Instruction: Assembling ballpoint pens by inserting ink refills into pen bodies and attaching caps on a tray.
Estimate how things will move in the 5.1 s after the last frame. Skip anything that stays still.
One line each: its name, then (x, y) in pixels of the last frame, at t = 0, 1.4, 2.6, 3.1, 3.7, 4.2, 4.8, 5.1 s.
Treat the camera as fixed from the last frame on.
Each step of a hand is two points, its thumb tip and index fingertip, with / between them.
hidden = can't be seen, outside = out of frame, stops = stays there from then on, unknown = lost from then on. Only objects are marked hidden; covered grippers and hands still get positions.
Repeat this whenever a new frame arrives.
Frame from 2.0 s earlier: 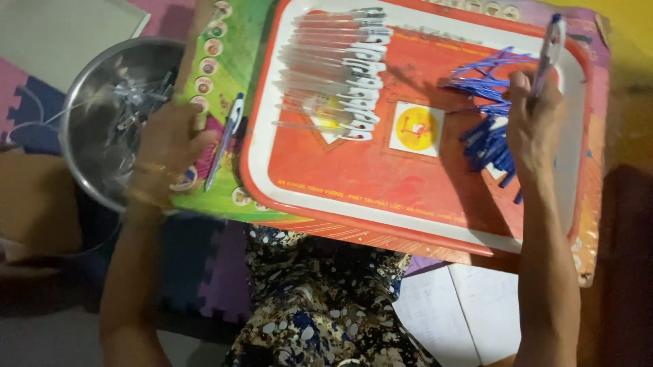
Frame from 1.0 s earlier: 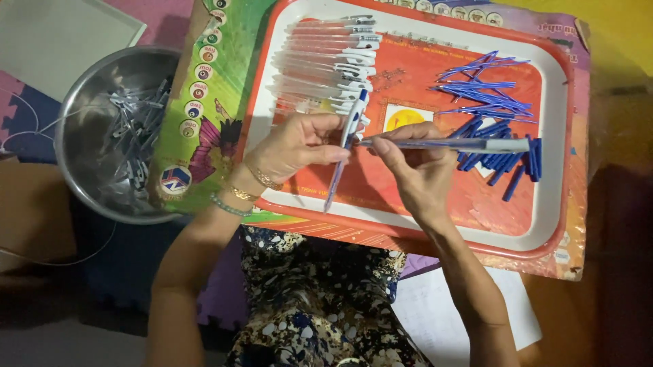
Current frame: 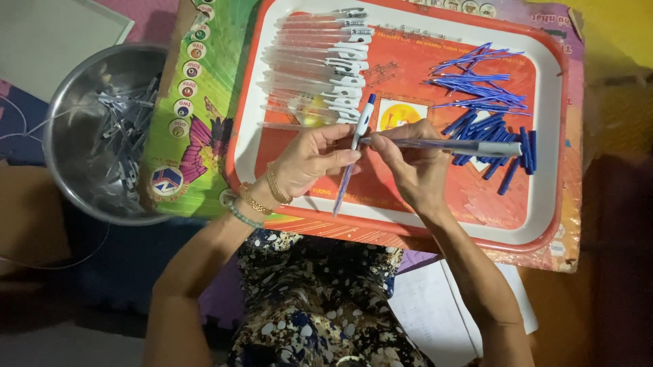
blue and white ballpoint pen: (444, 146) (398, 205) (479, 73) (447, 64) (489, 51) hidden hidden hidden
clear pen with white clip: (354, 153) (364, 145) (359, 162) (349, 66) (322, 139) (323, 146) stops
blue ink refill: hidden hidden (414, 124) (431, 79) (405, 101) hidden hidden hidden
left hand: (357, 155)/(364, 132) (369, 149)/(374, 126) (365, 164)/(392, 125) (369, 82)/(366, 77) (377, 125)/(388, 106) (238, 63)/(244, 39) (233, 177)/(224, 143) (215, 168)/(211, 142)
right hand: (372, 137)/(383, 141) (372, 155)/(374, 151) (447, 103)/(440, 113) (454, 73)/(454, 66) (452, 82)/(443, 75) (580, 128)/(578, 112) (608, 151)/(595, 153) (564, 166)/(554, 156)

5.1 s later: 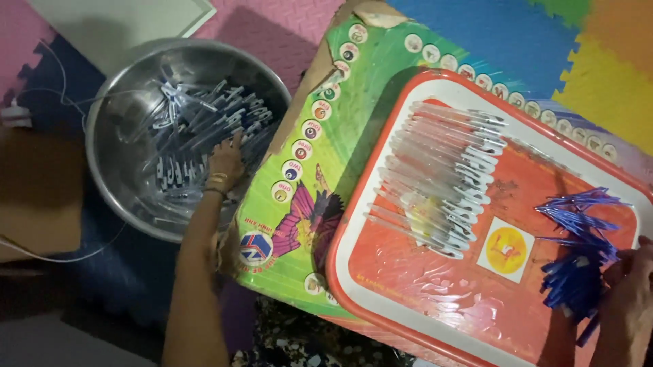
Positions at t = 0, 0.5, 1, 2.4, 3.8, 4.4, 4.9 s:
blue and white ballpoint pen: hidden hidden hidden outside (586, 297) (562, 314) (593, 259)
bunch of ballpoint pens: (227, 127) (206, 120) (206, 119) (315, 186) stops
clear pen with white clip: hidden hidden hidden (319, 156) (508, 303) (491, 287) (484, 292)
left hand: (235, 155)/(238, 128) (206, 155)/(198, 133) (219, 163)/(212, 113) (287, 119)/(276, 115) (470, 271)/(488, 230) (455, 258)/(473, 229) (451, 262)/(469, 241)
right hand: (604, 265)/(596, 252) (624, 223)/(612, 223) (610, 220)/(615, 205) (627, 225)/(609, 217) (509, 262)/(518, 258) (487, 258)/(488, 263) (543, 252)/(523, 233)

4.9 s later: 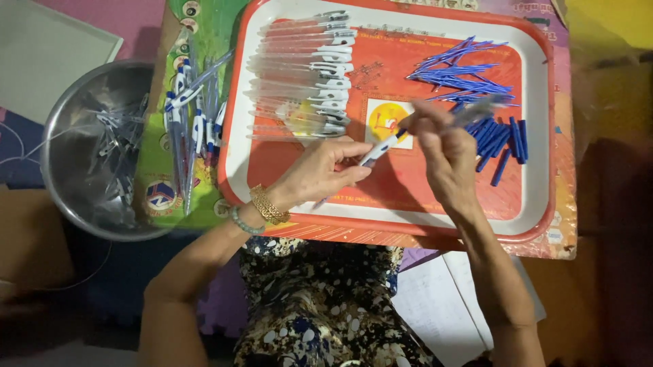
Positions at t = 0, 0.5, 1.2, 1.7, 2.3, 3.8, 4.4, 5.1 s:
blue and white ballpoint pen: (464, 117) (553, 83) (488, 60) (486, 57) (521, 62) (414, 91) (456, 150) (450, 149)
clear pen with white clip: (359, 167) (337, 155) (331, 93) (302, 143) (278, 158) stops
clear pen with white clip: (201, 80) (201, 80) (201, 80) (201, 80) (202, 80) (363, 179) (359, 156) (359, 157)
left hand: (365, 173)/(376, 150) (351, 158)/(365, 142) (343, 74)/(338, 83) (303, 140)/(316, 134) (204, 84)/(198, 65) (366, 183)/(375, 154) (362, 164)/(367, 147) (366, 165)/(365, 148)
right hand: (424, 128)/(407, 121) (516, 104)/(509, 114) (470, 77)/(463, 76) (461, 70)/(457, 73) (513, 82)/(526, 42) (393, 119)/(385, 101) (391, 147)/(401, 146) (380, 146)/(387, 143)

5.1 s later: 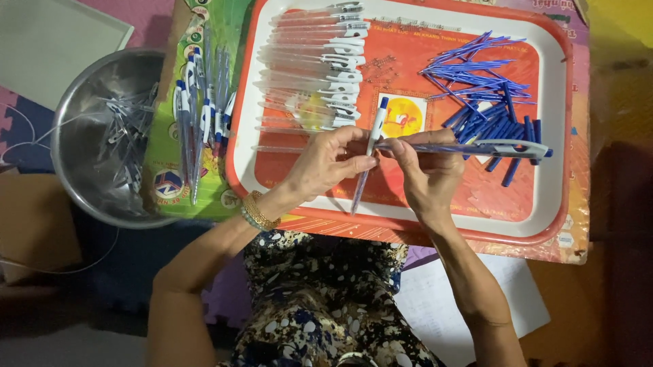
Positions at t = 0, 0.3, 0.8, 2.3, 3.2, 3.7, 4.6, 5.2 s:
blue and white ballpoint pen: (464, 149) (403, 219) (460, 105) (469, 58) (516, 70) (548, 68) (454, 160) (456, 178)
clear pen with white clip: (369, 154) (365, 154) (368, 170) (337, 86) (311, 155) (311, 155) hidden hidden
clear pen with white clip: hidden hidden hidden hidden (194, 106) (204, 106) (362, 138) (368, 144)
left hand: (377, 162)/(376, 145) (371, 161)/(372, 144) (374, 177)/(390, 153) (348, 75)/(345, 77) (199, 100)/(192, 76) (204, 93)/(195, 81) (366, 143)/(372, 108) (373, 151)/(382, 121)
right hand: (392, 143)/(400, 141) (373, 166)/(370, 159) (409, 129)/(404, 130) (468, 71)/(461, 69) (492, 87)/(485, 86) (504, 87)/(482, 97) (389, 136)/(399, 137) (390, 146)/(398, 145)

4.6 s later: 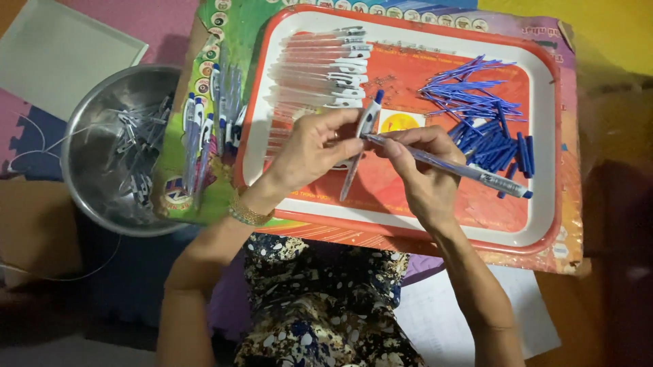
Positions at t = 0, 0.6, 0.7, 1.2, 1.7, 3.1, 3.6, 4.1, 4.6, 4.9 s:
blue and white ballpoint pen: (449, 166) (451, 183) (437, 197) (477, 126) (581, 92) (527, 49) (518, 74) (534, 73) (475, 135) (444, 134)
clear pen with white clip: (361, 145) (368, 151) (366, 145) (363, 158) (349, 150) (310, 141) hidden hidden hidden hidden
clear pen with white clip: hidden hidden hidden hidden hidden hidden (187, 141) (188, 145) (288, 133) (343, 146)
left hand: (365, 149)/(371, 117) (372, 158)/(380, 130) (367, 154)/(379, 125) (371, 160)/(386, 140) (358, 153)/(374, 138) (320, 146)/(328, 133) (180, 108)/(172, 110) (189, 147)/(181, 142) (291, 140)/(296, 126) (343, 150)/(352, 134)
right hand: (388, 143)/(396, 144) (388, 153)/(396, 152) (381, 156)/(385, 155) (426, 130)/(418, 112) (535, 108)/(520, 126) (498, 71)/(488, 76) (511, 89)/(514, 92) (497, 92)/(476, 95) (420, 125)/(416, 132) (375, 137)/(388, 135)

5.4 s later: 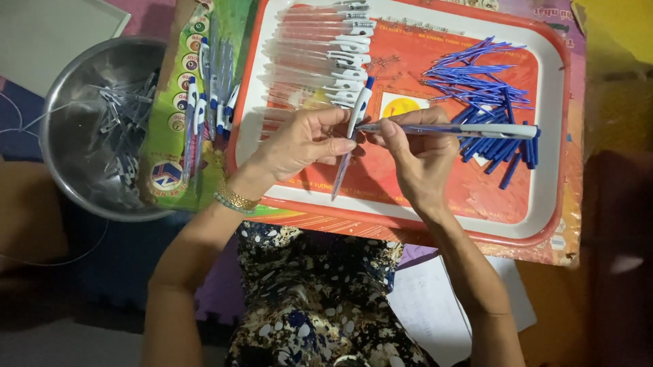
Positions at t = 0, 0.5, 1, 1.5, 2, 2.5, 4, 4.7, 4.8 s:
blue and white ballpoint pen: (449, 129) (419, 179) (448, 95) (584, 52) (593, 50) (602, 54) (547, 72) (451, 124) (451, 124)
clear pen with white clip: (352, 137) (351, 138) (357, 158) (336, 111) (299, 87) hidden hidden hidden hidden
clear pen with white clip: hidden hidden hidden hidden hidden hidden (195, 134) (327, 137) (336, 138)
dark blue pen plunger tube: hidden hidden hidden (508, 81) (511, 82) (512, 95) (432, 153) hidden hidden
left hand: (354, 146)/(364, 122) (359, 146)/(364, 122) (358, 163)/(372, 143) (346, 102)/(352, 105) (321, 88)/(324, 92) (407, 118)/(401, 120) (199, 125)/(187, 127) (325, 137)/(335, 108) (337, 139)/(349, 112)
right hand: (383, 123)/(394, 124) (364, 141)/(369, 137) (404, 115)/(391, 121) (537, 66)/(526, 73) (546, 63)/(538, 64) (540, 82)/(532, 80) (520, 97)/(504, 113) (388, 130)/(399, 125) (385, 127)/(398, 123)

